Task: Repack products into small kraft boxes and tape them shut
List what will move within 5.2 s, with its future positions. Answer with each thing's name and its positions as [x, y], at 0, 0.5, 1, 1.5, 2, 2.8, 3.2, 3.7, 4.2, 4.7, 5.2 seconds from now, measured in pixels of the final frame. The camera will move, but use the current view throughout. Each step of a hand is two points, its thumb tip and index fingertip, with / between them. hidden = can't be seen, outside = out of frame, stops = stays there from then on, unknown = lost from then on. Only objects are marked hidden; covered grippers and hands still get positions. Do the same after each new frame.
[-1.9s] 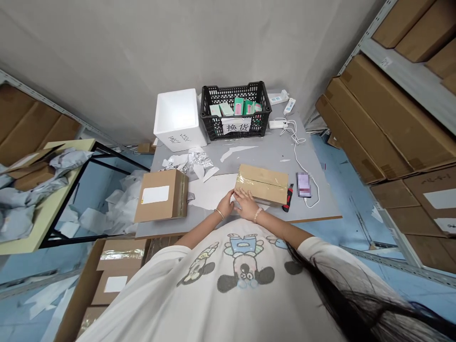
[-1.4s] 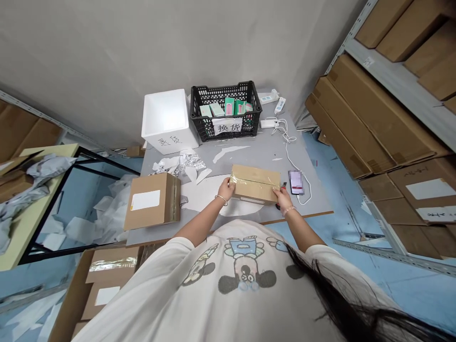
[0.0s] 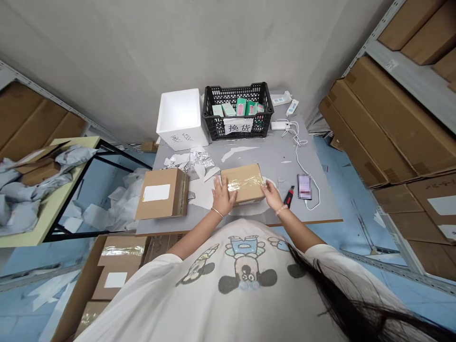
small taped kraft box: [242, 183] [252, 186] [248, 191] stops
left hand: [237, 193]/[229, 180] [225, 189]/[228, 190] unknown
right hand: [261, 186]/[264, 178] [239, 205]/[237, 187] [246, 208]/[239, 195] [298, 197]/[307, 191] [298, 198]/[305, 191] [285, 196]/[285, 192] [280, 192]/[278, 192] [278, 188]/[274, 184] [280, 193]/[275, 187] stops

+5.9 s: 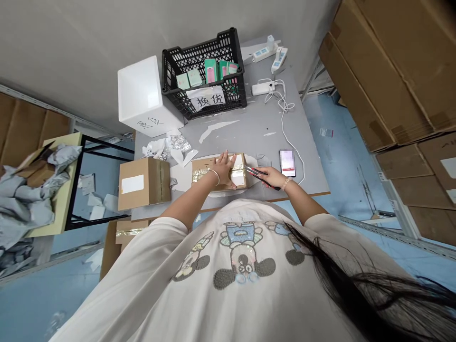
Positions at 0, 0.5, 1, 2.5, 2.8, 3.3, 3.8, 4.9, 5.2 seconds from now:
small taped kraft box: [219, 173] [219, 173] [219, 173] [207, 168] [207, 169] [207, 169] [212, 168] stops
red and black utility knife: [262, 178] [261, 180] [263, 187] [233, 148] [215, 154] hidden hidden hidden hidden
left hand: [236, 190]/[235, 155] [235, 189]/[235, 155] [235, 190]/[236, 155] [206, 174]/[197, 167] [205, 163]/[202, 148] stops
right hand: [255, 175]/[251, 170] [255, 178]/[251, 172] [256, 186]/[251, 181] [221, 151]/[227, 152] [209, 159]/[214, 146] [203, 160]/[209, 145] [207, 166]/[209, 149] [207, 161]/[209, 146] [206, 162]/[209, 149]

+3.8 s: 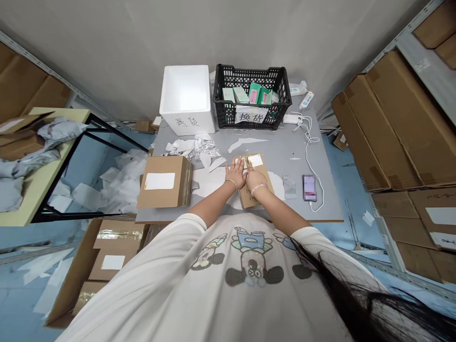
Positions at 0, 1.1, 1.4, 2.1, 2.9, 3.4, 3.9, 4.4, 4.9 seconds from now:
red and black utility knife: hidden hidden hidden hidden [264, 209] [274, 221] [280, 205] [286, 190] [288, 193]
right hand: [248, 177]/[251, 162] [248, 173]/[252, 159] [247, 173]/[251, 161] [253, 186]/[254, 172] [268, 222]/[264, 202] [276, 217]/[274, 213] unknown

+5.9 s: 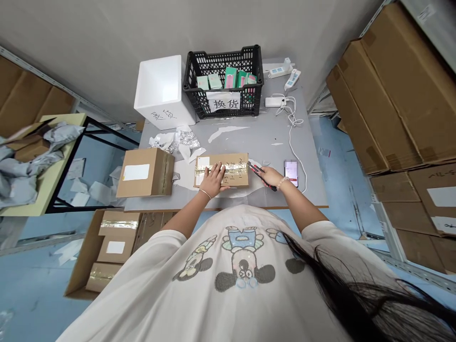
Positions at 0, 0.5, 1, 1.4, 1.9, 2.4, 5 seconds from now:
red and black utility knife: [262, 176] [264, 183] [263, 189] [263, 197] [268, 190] [257, 178] [259, 190]
left hand: [230, 185]/[224, 166] [229, 184]/[224, 166] [228, 184]/[225, 167] [230, 185]/[225, 167] [229, 174]/[224, 154] [203, 169]/[203, 173] [209, 175]/[216, 178]
right hand: [255, 173]/[257, 175] [256, 179]/[260, 182] [257, 186]/[260, 189] [257, 192]/[259, 196] [266, 184]/[266, 189] [256, 173]/[254, 176] [215, 189]/[211, 172]

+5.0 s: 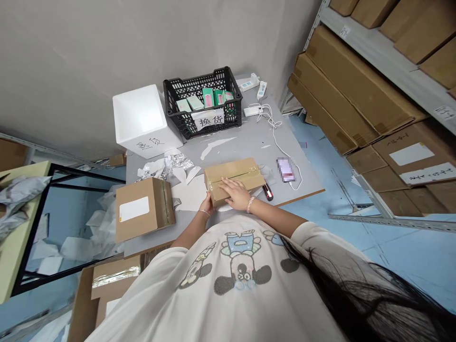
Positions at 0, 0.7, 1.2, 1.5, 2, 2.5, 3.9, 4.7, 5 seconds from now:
red and black utility knife: [267, 190] [263, 183] [265, 180] [262, 178] [268, 176] [270, 177] [274, 183] [282, 188] [261, 195]
left hand: [213, 190]/[220, 192] [238, 198]/[236, 184] [237, 200]/[239, 188] [237, 200]/[239, 187] [237, 199]/[239, 188] [235, 200]/[240, 188] [239, 199]/[244, 190] [236, 188]/[239, 178] [219, 181]/[214, 167]
right hand: [226, 201]/[217, 186] [263, 189]/[267, 184] [259, 182]/[260, 177] [255, 173]/[255, 178] [258, 175]/[261, 179] [259, 176]/[262, 179] [264, 182]/[267, 186] [278, 181]/[278, 187] [258, 187]/[256, 192]

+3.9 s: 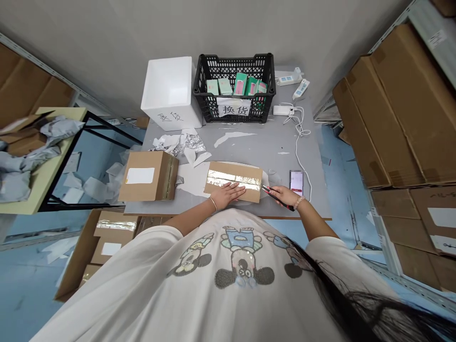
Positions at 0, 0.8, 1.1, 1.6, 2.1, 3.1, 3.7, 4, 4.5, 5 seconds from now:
small taped kraft box: [234, 181] [234, 178] [234, 179] [226, 176] [230, 173] [234, 175] stops
red and black utility knife: [277, 197] [284, 205] [260, 206] [244, 166] [250, 208] [248, 212] [247, 217] [247, 216] [245, 222] [242, 222]
left hand: [237, 199]/[245, 191] [238, 188]/[243, 179] [223, 175]/[223, 160] [220, 185]/[221, 198] [229, 185]/[228, 181] [221, 185]/[219, 153] stops
right hand: [268, 191]/[270, 196] [282, 196]/[281, 201] [259, 194]/[257, 198] [253, 155]/[250, 158] [257, 196]/[255, 202] [251, 196]/[250, 202] [248, 200]/[248, 207] [247, 201]/[248, 208] [246, 204]/[247, 212] [244, 206]/[244, 212]

